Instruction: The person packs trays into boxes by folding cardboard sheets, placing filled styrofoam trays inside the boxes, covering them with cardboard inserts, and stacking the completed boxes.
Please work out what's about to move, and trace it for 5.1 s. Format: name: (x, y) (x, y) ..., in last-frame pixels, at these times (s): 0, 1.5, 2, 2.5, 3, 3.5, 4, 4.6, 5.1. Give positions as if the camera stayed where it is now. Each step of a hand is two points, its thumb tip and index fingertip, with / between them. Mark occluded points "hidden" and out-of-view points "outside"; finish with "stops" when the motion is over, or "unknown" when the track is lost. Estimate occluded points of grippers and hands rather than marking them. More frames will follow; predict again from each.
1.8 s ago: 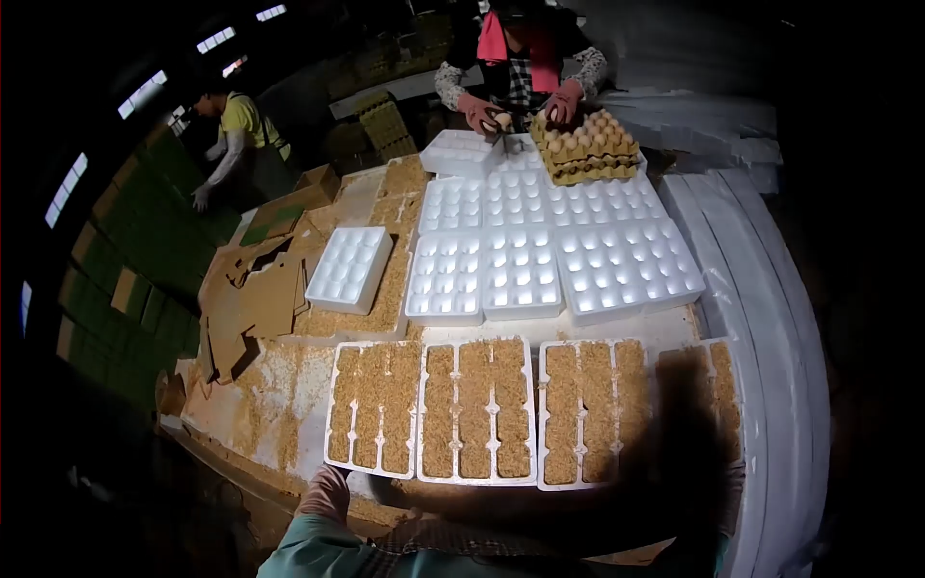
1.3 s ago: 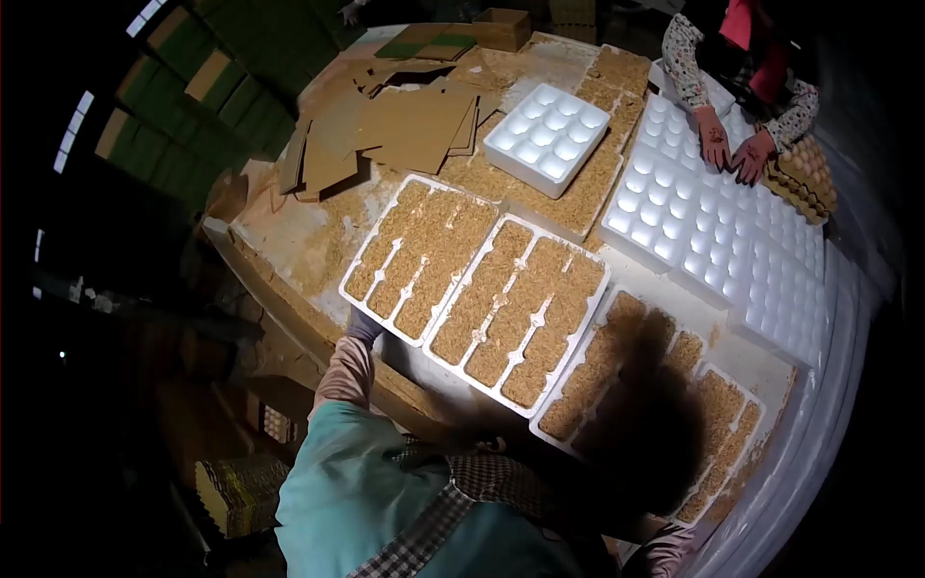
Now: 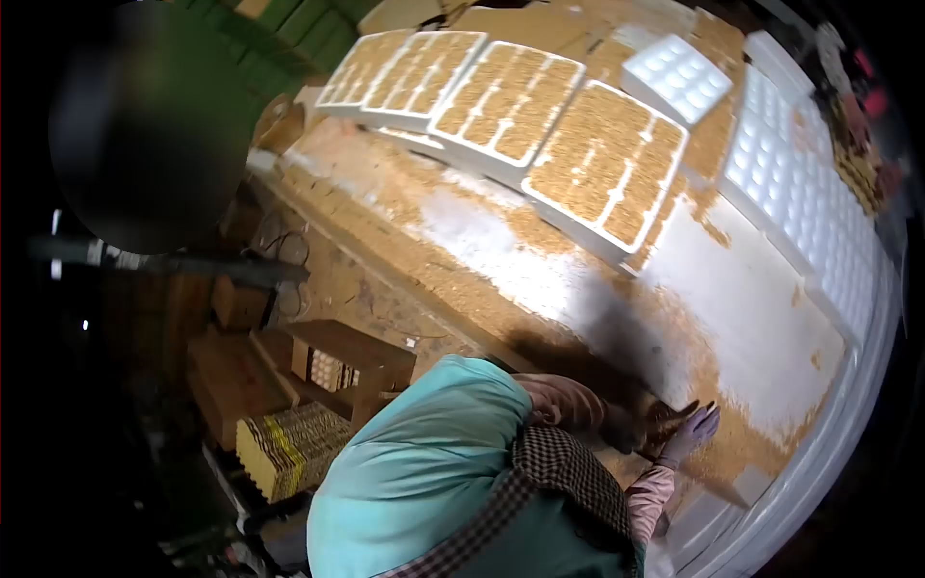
green and brown cardboard box: hidden (212, 152) (233, 126) (216, 137) (204, 162) (215, 154) (272, 121) (227, 106) (246, 104)
left hand: (628, 429)/(628, 425) (215, 206)/(220, 203) (235, 139)/(243, 138) (212, 173)/(216, 171) (179, 181)/(182, 177) (207, 160)/(212, 161) (256, 147)/(261, 125) (228, 112)/(235, 101) (236, 113)/(241, 89)
right hand: (702, 409)/(717, 406) (233, 167)/(237, 173) (242, 145)/(251, 138) (215, 134)/(221, 140) (208, 168)/(207, 174) (212, 184)/(220, 183) (268, 154)/(272, 164) (218, 111)/(227, 103) (249, 97)/(261, 77)

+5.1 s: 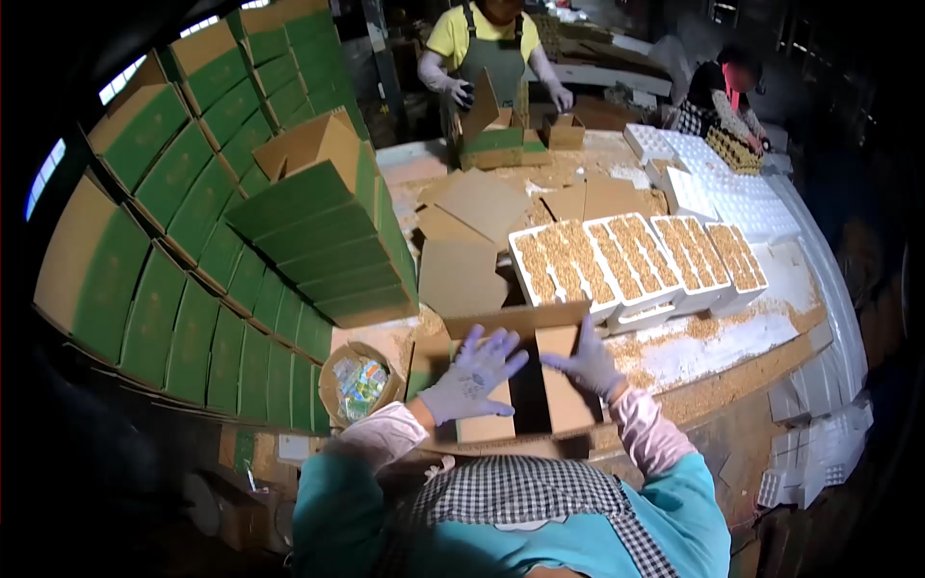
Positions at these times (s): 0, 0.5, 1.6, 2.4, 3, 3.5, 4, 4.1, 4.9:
filled white styrofoam tray: (561, 270) (561, 270) (559, 276) (506, 367) (489, 378) (489, 378) hidden hidden hidden
green and brown cardboard box: (523, 379) (527, 389) (473, 393) (520, 388) (509, 384) (509, 384) (509, 384) (509, 384) (482, 376)
cardboard insert sheet: (462, 277) (462, 277) (462, 277) (462, 277) (462, 277) (462, 277) (492, 354) (498, 375) (488, 372)
left hand: (511, 406)/(517, 346) (516, 388)/(524, 364) (404, 391)/(392, 361) (431, 344)/(435, 333) (379, 364)/(381, 364) (366, 372)/(366, 371) (443, 415)/(441, 413) (452, 397)/(452, 388) (456, 383)/(448, 360)
right hand: (546, 359)/(593, 309) (567, 376)/(592, 340) (584, 303)/(575, 301) (553, 347)/(565, 322) (524, 376)/(540, 342) (492, 284)/(494, 269) (529, 396)/(506, 392) (534, 409)/(516, 408) (526, 378)/(545, 351)

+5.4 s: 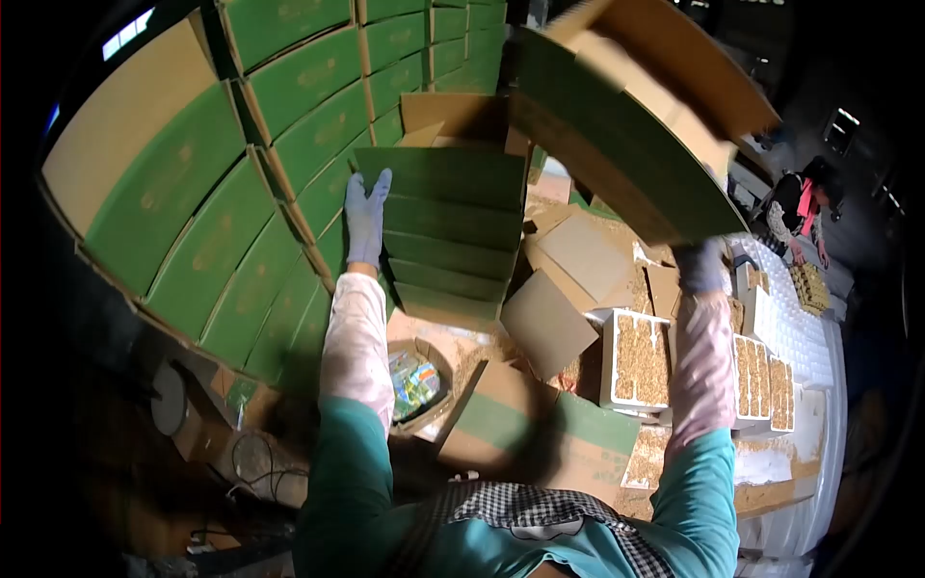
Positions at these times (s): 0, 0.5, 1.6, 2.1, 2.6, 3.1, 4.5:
filled white styrofoam tray: (639, 360) (639, 360) (639, 360) (639, 360) (639, 360) (729, 379) (599, 441)
green and brown cardboard box: (643, 123) (445, 107) stops
green and brown cardboard box: (538, 441) (538, 441) (599, 453) (609, 468) (605, 421) (574, 443) (586, 459)
left hand: (387, 172)/(375, 166) (408, 230)/(374, 211) (560, 465)/(581, 426) (573, 458)/(586, 433) (526, 431)/(527, 401) (523, 430)/(515, 391) (520, 395)/(519, 376)
right hand: (696, 200)/(687, 179) (583, 206)/(579, 189) (636, 418)/(680, 399) (670, 490)/(689, 468) (639, 476)/(644, 440) (716, 406)/(712, 406) (654, 457)/(664, 421)

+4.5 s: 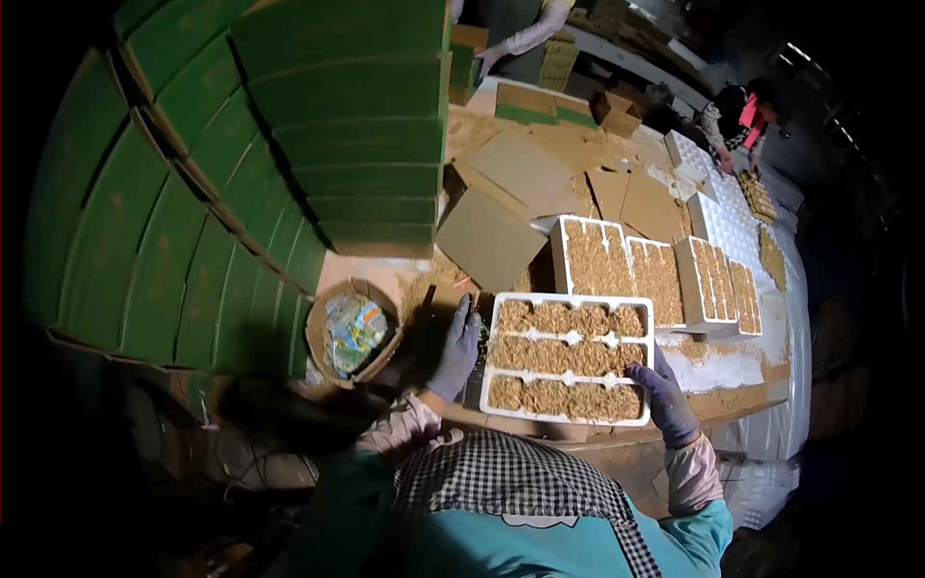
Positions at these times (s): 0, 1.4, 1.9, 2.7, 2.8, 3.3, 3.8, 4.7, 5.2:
green and brown cardboard box: (340, 29) (340, 29) (340, 29) (345, 18) (350, 16) (336, 52) (330, 34) stops
green and brown cardboard box: (556, 379) (544, 368) (538, 362) (639, 37) outside outside stops
green and brown cardboard box: hidden hidden hidden (499, 353) (499, 353) (499, 353) (506, 364) (546, 354) (565, 375)
cardboard insert sheet: (490, 240) (537, 358) (523, 362) hidden hidden hidden hidden hidden hidden
left hand: (473, 320)/(467, 298) (446, 336)/(452, 325) (486, 359)/(460, 328) (286, 34)/(219, 41) (281, 23)/(220, 38) (287, 48)/(233, 65) (442, 409)/(432, 357) (552, 386)/(566, 335) (558, 363)/(569, 344)
right hand: (633, 370)/(635, 329) (577, 399)/(564, 392) (590, 373)/(592, 345) (677, 137)/(691, 113) (642, 64)/(667, 38) outside (560, 427)/(602, 384) (602, 327)/(646, 300) (648, 394)/(669, 366)

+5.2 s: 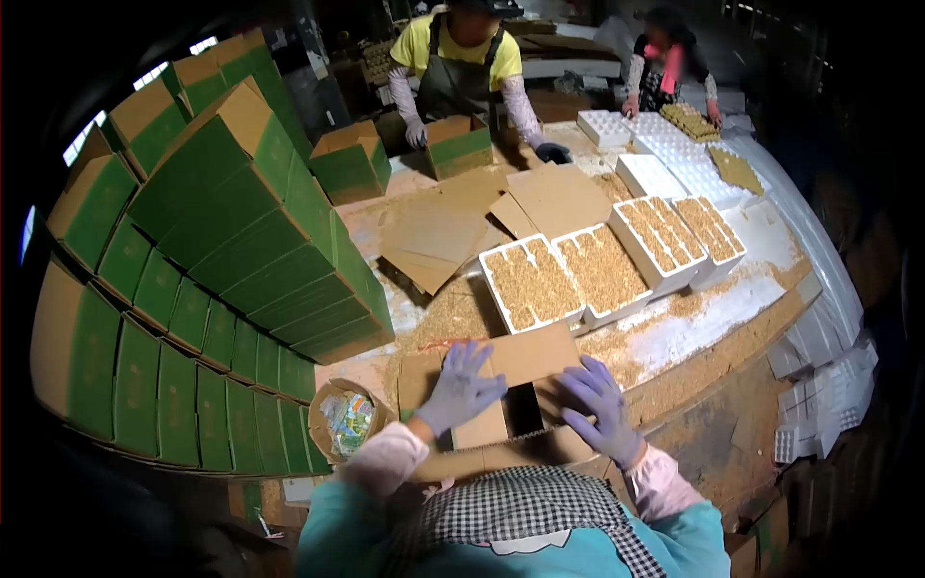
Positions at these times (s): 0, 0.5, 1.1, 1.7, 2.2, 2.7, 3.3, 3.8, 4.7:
filled white styrofoam tray: (530, 285) (530, 285) (529, 284) (523, 283) (506, 374) (474, 395) (478, 395) (478, 395) hidden
green and brown cardboard box: (513, 397) (487, 375) (462, 410) (450, 415) (510, 402) (481, 396) (482, 392) (482, 392) (474, 401)
cardboard insert sheet: (432, 228) (432, 228) (432, 228) (432, 228) (432, 228) (432, 228) (430, 231) (432, 222) (470, 398)
left hand: (498, 389)/(504, 369) (430, 417)/(428, 397) (397, 426)/(374, 397) (382, 436)/(357, 406) (413, 366)/(408, 350) (391, 387)/(386, 375) (367, 409)/(364, 413) (351, 409)/(352, 407) (456, 436)/(456, 407)
right hand: (583, 387)/(593, 350) (473, 401)/(478, 370) (551, 312)/(573, 318) (558, 301)/(564, 295) (545, 358)/(563, 314) (528, 383)/(524, 344) (459, 263)/(441, 239) (487, 222)/(475, 210) (525, 382)/(520, 362)

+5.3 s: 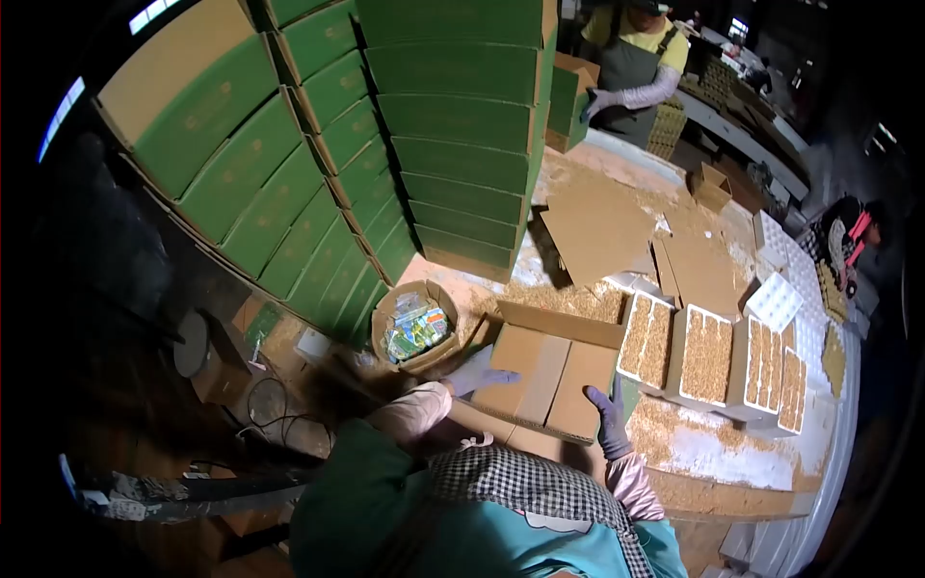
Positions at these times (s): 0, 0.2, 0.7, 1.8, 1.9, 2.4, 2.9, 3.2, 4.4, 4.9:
green and brown cardboard box: (455, 69) (455, 69) (476, 22) hidden hidden hidden (522, 35) stops
green and brown cardboard box: (455, 17) (455, 17) outside hidden hidden hidden (524, 6) stops
green and brown cardboard box: (546, 379) (638, 269) outside hidden hidden hidden outside stops
green and brown cardboard box: hidden (530, 380) (530, 380) (530, 380) (530, 380) (542, 375) (608, 422) (707, 453) (659, 428) (642, 421)
stack of green cardboard boxes: (462, 181) (462, 181) (462, 181) (477, 137) (480, 143) (488, 146) stops
left hand: (521, 375)/(520, 343) (463, 155)/(423, 122) (417, 12)/(375, 14) (452, 16)/(407, 6) (463, 42)/(418, 18) (495, 385)/(471, 339) (495, 445)/(501, 403) (497, 402)/(511, 369) (596, 421)/(617, 380) (532, 380)/(520, 342)
right hand: (595, 392)/(608, 370) (689, 326)/(677, 308) outside (527, 202)/(506, 198) (530, 209)/(504, 209) (602, 448)/(625, 448) (593, 493)/(640, 465) (672, 474)/(702, 443) (660, 426)/(671, 410) (517, 446)/(524, 412)

